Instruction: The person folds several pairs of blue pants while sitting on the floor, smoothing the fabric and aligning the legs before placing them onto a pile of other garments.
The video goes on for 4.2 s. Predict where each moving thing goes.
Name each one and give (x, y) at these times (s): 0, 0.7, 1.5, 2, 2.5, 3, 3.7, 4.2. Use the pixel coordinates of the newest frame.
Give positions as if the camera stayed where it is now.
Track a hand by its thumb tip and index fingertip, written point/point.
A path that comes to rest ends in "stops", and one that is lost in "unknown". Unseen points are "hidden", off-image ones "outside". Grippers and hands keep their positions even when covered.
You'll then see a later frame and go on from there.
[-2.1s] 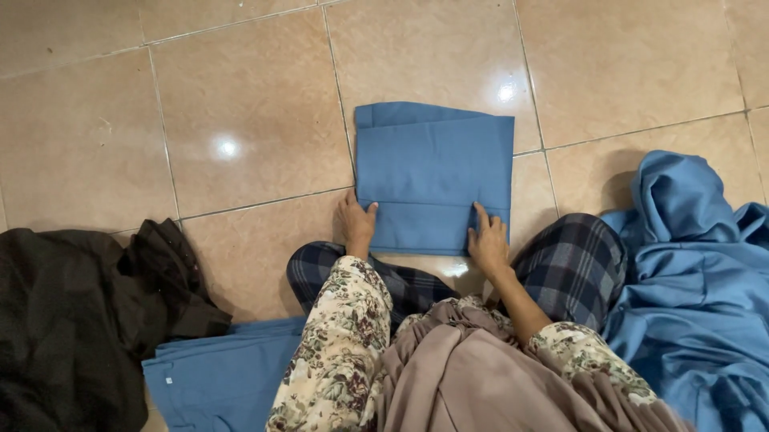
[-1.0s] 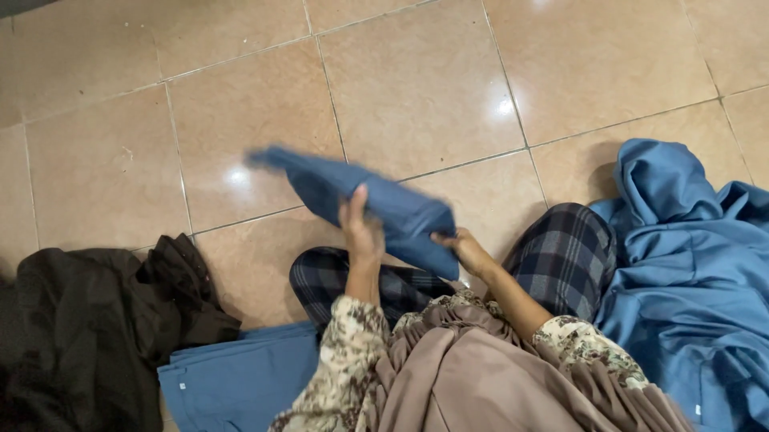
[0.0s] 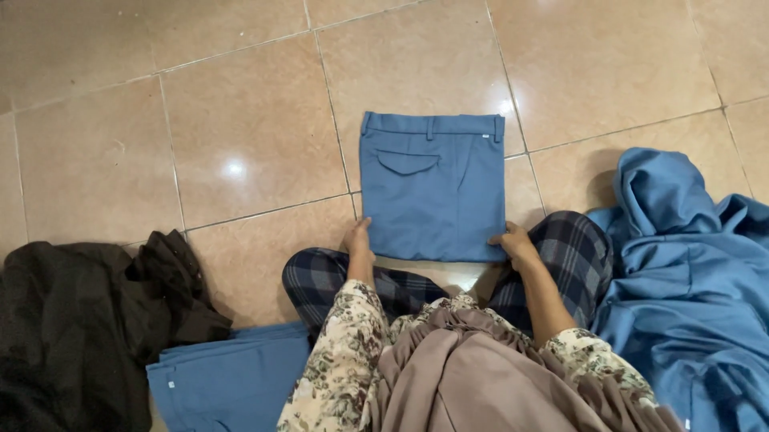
blue pants: (433, 187) (433, 182) (222, 380) (266, 408) (274, 399) (243, 415) stops
left hand: (370, 213)/(360, 218) (384, 188)/(375, 189) outside outside outside outside (279, 287)/(240, 288) (387, 211)/(360, 190)
right hand: (484, 238)/(496, 219) (476, 183)/(483, 172) (243, 321)/(234, 316) (299, 344)/(278, 328) (305, 335)/(287, 321) (281, 389)/(247, 387) (306, 281)/(285, 253) (416, 213)/(422, 181)

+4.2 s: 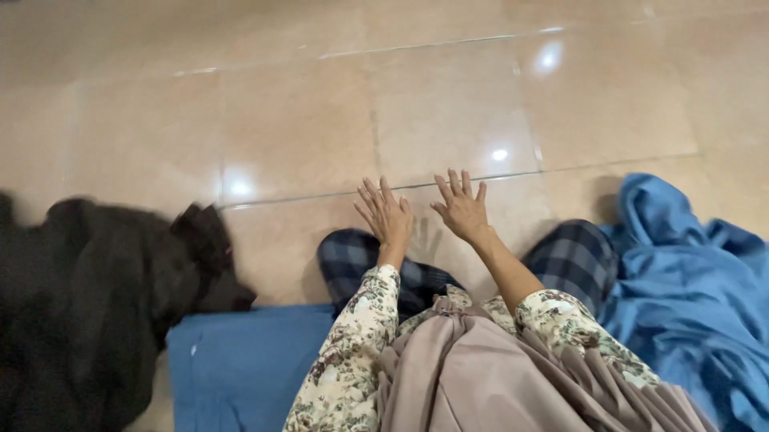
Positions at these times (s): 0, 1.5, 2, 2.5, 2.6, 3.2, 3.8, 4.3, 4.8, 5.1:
blue pants: hidden (668, 320) (674, 302) (671, 237) (679, 229) (686, 308) (705, 310) (668, 313) (658, 319) (709, 282)
left hand: (404, 200)/(381, 179) (609, 286)/(621, 256) (628, 252)/(624, 242) (566, 131)/(557, 144) (560, 139)/(546, 121) (591, 237)/(610, 203) (559, 187)/(553, 176) (519, 203)/(507, 198) (537, 207)/(521, 207) (541, 179)/(522, 182)
right hand: (430, 204)/(436, 178) (697, 326)/(694, 312) (728, 327)/(712, 338) (766, 187)/(750, 185) (762, 198)/(762, 184) (678, 351)/(675, 324) outside (617, 249)/(646, 237) (640, 231)/(639, 242) (659, 164)/(657, 170)

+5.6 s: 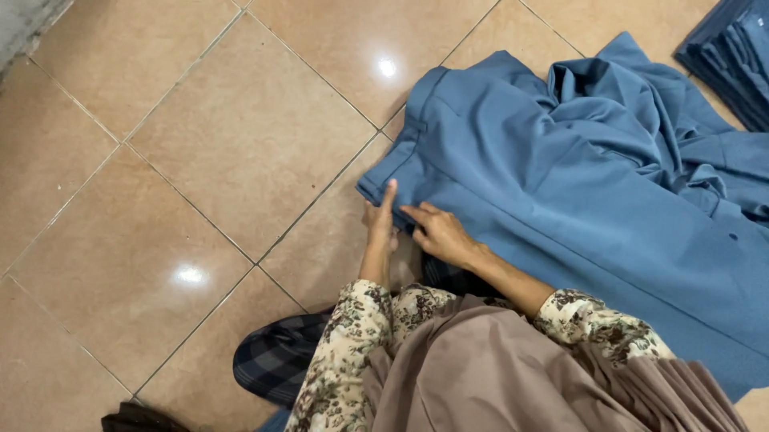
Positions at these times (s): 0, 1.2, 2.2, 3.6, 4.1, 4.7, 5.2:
blue pants: (559, 222) (449, 177) (434, 181) (358, 194) (283, 218) (267, 228) (245, 249)
left hand: (398, 170)/(367, 191) (251, 235)/(256, 259) (319, 234)/(315, 241) (267, 261)/(279, 274) (210, 316)/(230, 328) (273, 255)/(289, 265) (181, 331)/(208, 331)
right hand: (416, 231)/(402, 207) (367, 235)/(370, 231) (371, 241)/(349, 227) (357, 244)/(350, 211) (307, 239)/(277, 233) (382, 203)/(362, 187) (350, 226)/(328, 220)

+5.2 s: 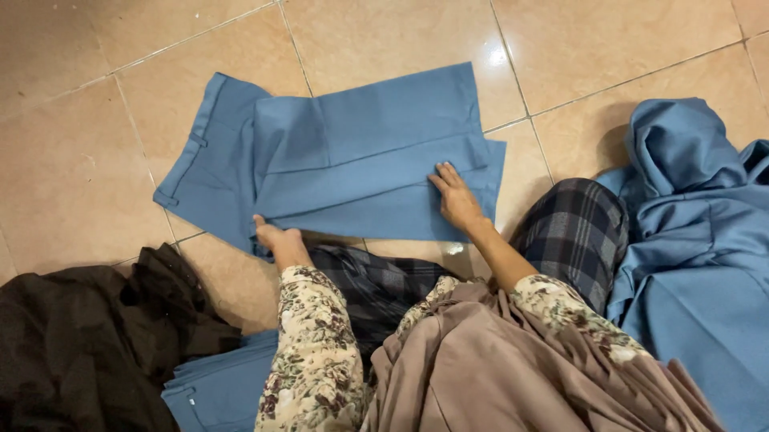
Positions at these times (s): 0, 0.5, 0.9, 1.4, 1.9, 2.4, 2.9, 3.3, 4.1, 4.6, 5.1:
blue pants: (336, 162) (333, 159) (333, 160) (335, 172) (339, 177) (338, 174) (338, 177) (340, 175) (443, 163) (386, 156) (371, 159)
left hand: (251, 206)/(266, 218) (344, 210)/(342, 194) (334, 197)/(331, 195) (339, 226)/(340, 228) (377, 237)/(368, 236) (420, 202)/(412, 180) (399, 215)/(380, 187) (397, 222)/(370, 199) (498, 191)/(479, 168) (436, 167)/(443, 165) (376, 191)/(365, 184)
right hand: (445, 193)/(429, 176) (478, 142)/(488, 127) (480, 149)/(485, 133) (493, 216)/(498, 199) (518, 178)/(522, 160) (423, 192)/(418, 170) (458, 170)/(456, 150) (493, 151)/(519, 133) (656, 100)/(643, 80) (457, 132)/(472, 101) (483, 179)/(490, 150)

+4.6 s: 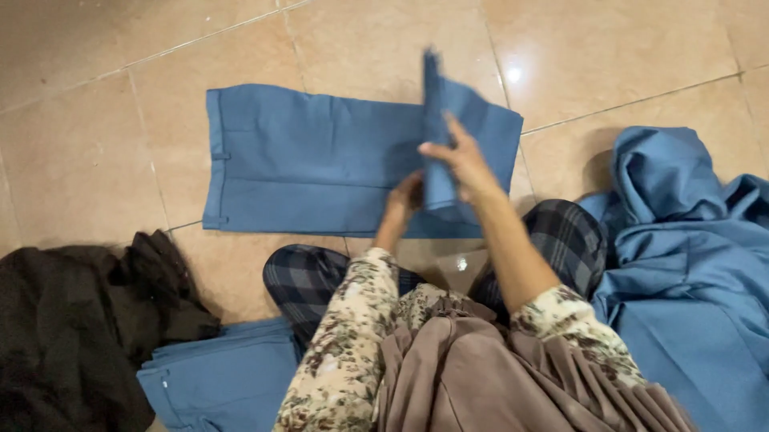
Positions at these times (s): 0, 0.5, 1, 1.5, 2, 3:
blue pants: (367, 162) (357, 164) (359, 175) (361, 183) (359, 181) (433, 165)
left hand: (417, 176)/(425, 175) (362, 195)/(352, 188) (373, 216)/(361, 211) (407, 203)/(394, 176) (406, 200)/(384, 171) (484, 194)/(474, 177)
right hand: (428, 144)/(448, 115) (462, 191)/(471, 164) (483, 190)/(476, 157) (413, 188)/(410, 166) (492, 146)/(501, 120) (511, 163)/(520, 137)

